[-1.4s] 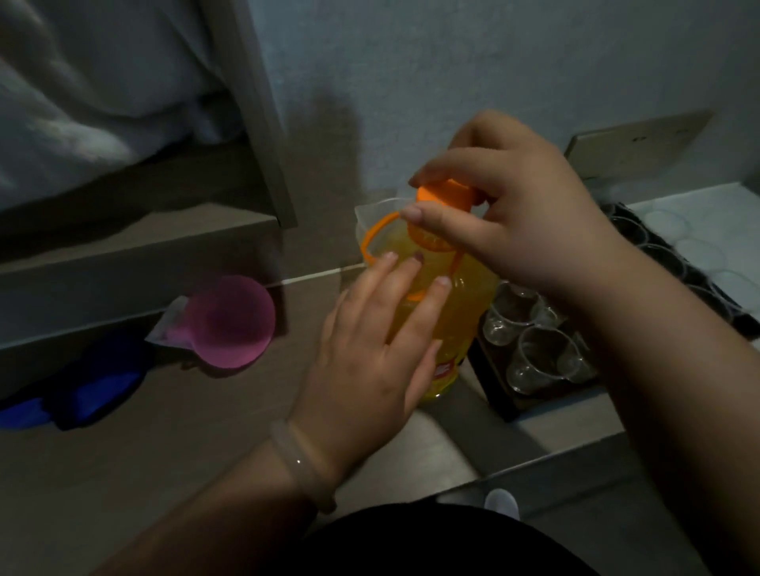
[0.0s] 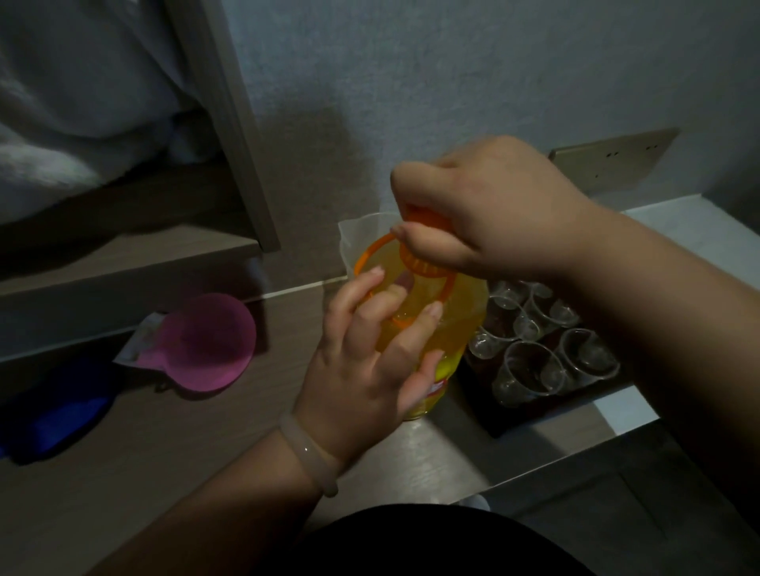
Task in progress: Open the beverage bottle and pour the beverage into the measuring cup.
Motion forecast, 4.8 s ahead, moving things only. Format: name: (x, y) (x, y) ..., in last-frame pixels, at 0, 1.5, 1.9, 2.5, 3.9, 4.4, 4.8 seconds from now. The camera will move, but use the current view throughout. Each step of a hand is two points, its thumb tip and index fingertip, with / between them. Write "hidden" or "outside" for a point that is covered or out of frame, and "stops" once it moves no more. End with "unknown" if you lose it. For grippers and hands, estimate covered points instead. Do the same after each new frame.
orange bottle cap: (427, 221) (416, 221) (429, 225) (432, 218) (492, 293) (450, 430) (447, 450)
left hand: (436, 344)/(427, 299) (430, 347)/(417, 300) (428, 343)/(424, 294) (428, 349)/(418, 303) (420, 350)/(425, 297) (432, 347)/(424, 295) (432, 347)/(426, 297)
right hand: (390, 229)/(414, 207) (379, 203)/(427, 182) (419, 234)/(405, 209) (397, 238)/(403, 172) (470, 318)/(477, 259) (443, 444)/(449, 428) (447, 470)/(440, 442)

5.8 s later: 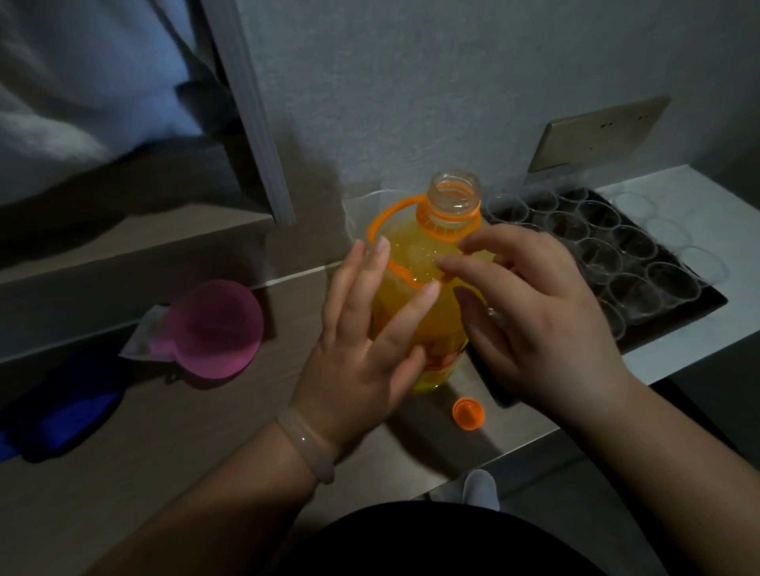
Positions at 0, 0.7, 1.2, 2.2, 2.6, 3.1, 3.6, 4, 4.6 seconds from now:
large orange beverage bottle: (432, 289) (442, 276) (433, 286) (340, 333) (333, 329) (326, 330) (336, 330) (338, 327) (332, 333)
clear plastic measuring cup: (367, 219) (367, 219) (367, 219) (367, 219) (367, 219) (367, 219) (367, 219) (402, 249) (407, 292)
left hand: (421, 332)/(431, 274) (455, 325)/(430, 246) (431, 341)/(424, 251) (360, 377)/(339, 313) (353, 372)/(331, 308) (351, 366)/(318, 304) (371, 371)/(320, 300) stops
right hand: (466, 284)/(450, 250) (457, 315)/(500, 219) (411, 326)/(460, 214) (306, 379)/(388, 244) (311, 374)/(387, 253) (349, 361)/(389, 265) (431, 250)/(455, 198) (440, 286)/(454, 255) (438, 334)/(462, 311)

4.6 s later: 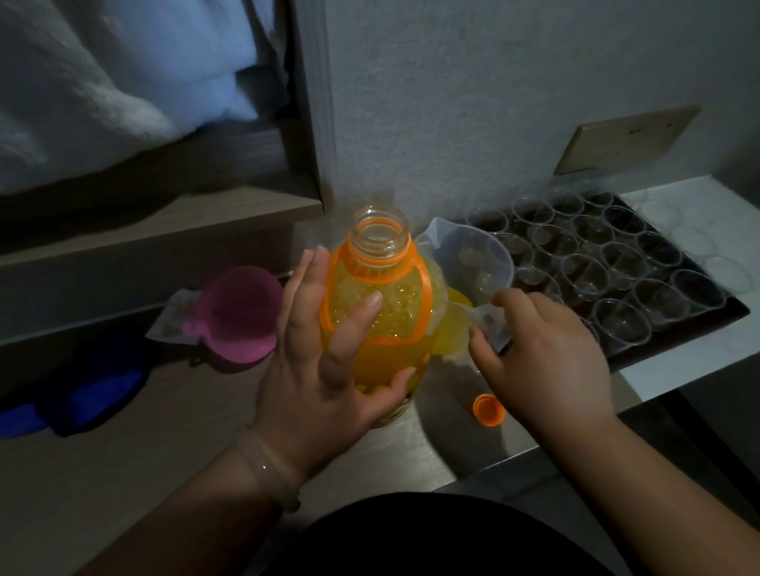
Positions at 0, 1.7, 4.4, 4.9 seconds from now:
large orange beverage bottle: (380, 318) (390, 321) (344, 316) (346, 312)
clear plastic measuring cup: (463, 280) (479, 301) (492, 283) (492, 283)
right hand: (473, 328)/(496, 307) (494, 360)/(500, 351) (365, 342)/(350, 314) unknown

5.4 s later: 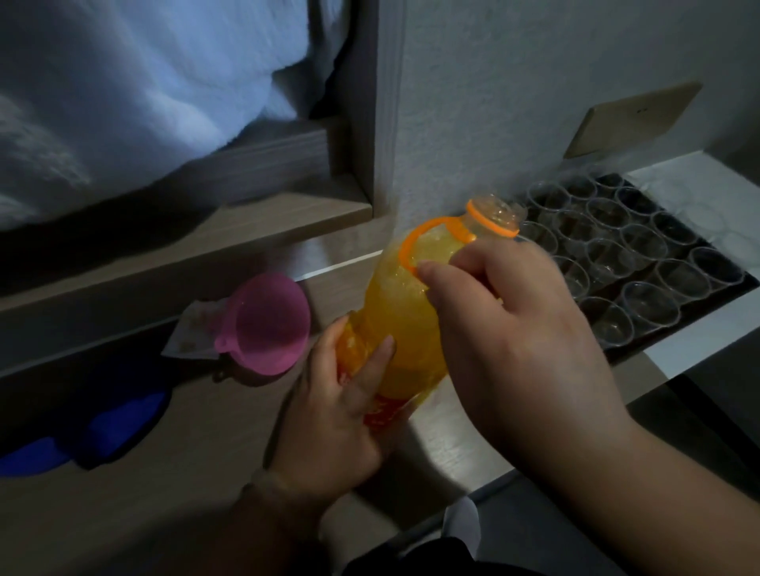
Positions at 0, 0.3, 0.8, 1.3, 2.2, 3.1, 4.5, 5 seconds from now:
large orange beverage bottle: (410, 318) (392, 332) (371, 354) (367, 358) (367, 363) (373, 374) (373, 368) (375, 366)
left hand: (412, 408)/(384, 315) (387, 426)/(387, 313) (380, 425)/(386, 304) (379, 422)/(396, 299) (379, 422)/(407, 301) (378, 438)/(417, 309) (367, 434)/(424, 311) (373, 436)/(428, 310)
right hand: (441, 297)/(438, 268) (445, 293)/(436, 264) (421, 299)/(415, 267) (441, 290)/(417, 250) (428, 303)/(415, 267) (432, 342)/(436, 296) (442, 339)/(440, 299) (445, 337)/(442, 300)

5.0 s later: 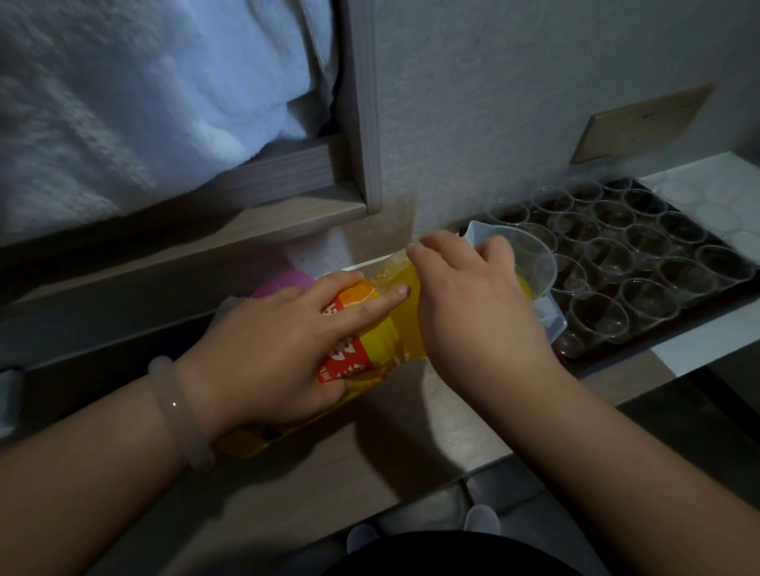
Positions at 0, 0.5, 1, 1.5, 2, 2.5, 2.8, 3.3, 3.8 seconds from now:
large orange beverage bottle: (361, 333) (362, 332) (363, 334) (375, 337) (407, 318) (400, 310) (395, 313) (386, 322) (386, 323)
left hand: (357, 388)/(404, 285) (355, 387)/(407, 284) (356, 386)/(402, 285) (375, 395)/(396, 289) (416, 387)/(392, 305) (413, 391)/(339, 297) (405, 402)/(326, 300) (405, 387)/(320, 329) (391, 388)/(351, 324)
right hand: (425, 313)/(420, 280) (420, 313)/(420, 268) (426, 295)/(418, 270) (423, 286)/(410, 271) (438, 266)/(409, 261) (443, 297)/(429, 310) (441, 314)/(426, 285) (415, 329)/(415, 313) (428, 327)/(423, 306)

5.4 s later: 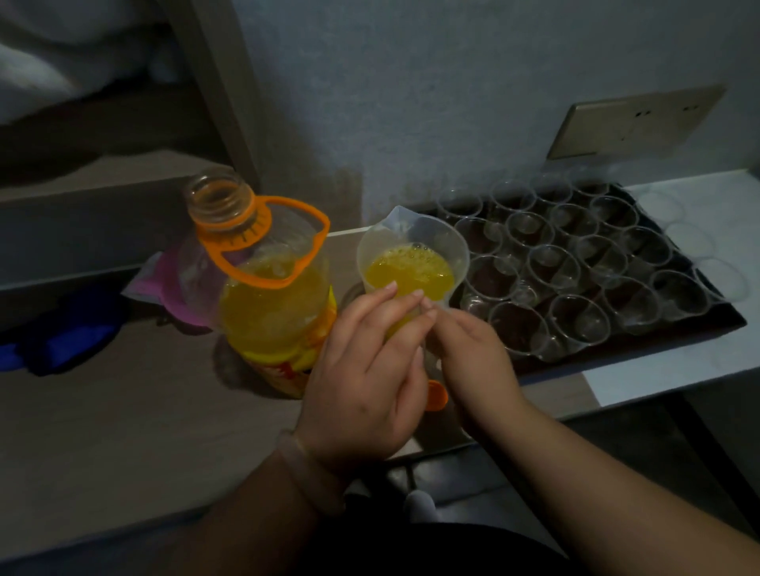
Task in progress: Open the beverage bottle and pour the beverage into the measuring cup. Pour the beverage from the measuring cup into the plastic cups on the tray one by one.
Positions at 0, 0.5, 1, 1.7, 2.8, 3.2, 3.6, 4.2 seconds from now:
clear plastic measuring cup: (411, 271) (429, 231) (561, 135) (734, 70) (673, 58) (669, 65) (730, 48) (723, 61)
small clear plastic cup: (458, 211) (458, 211) (458, 211) (458, 211) (474, 176) (498, 143) (524, 132) (523, 144)
right hand: (416, 298)/(416, 344) (475, 262)/(457, 290) (602, 161)/(594, 191) (747, 79)/outside (703, 67)/(712, 93) (702, 63)/(707, 75) (747, 30)/outside (695, 22)/(750, 40)

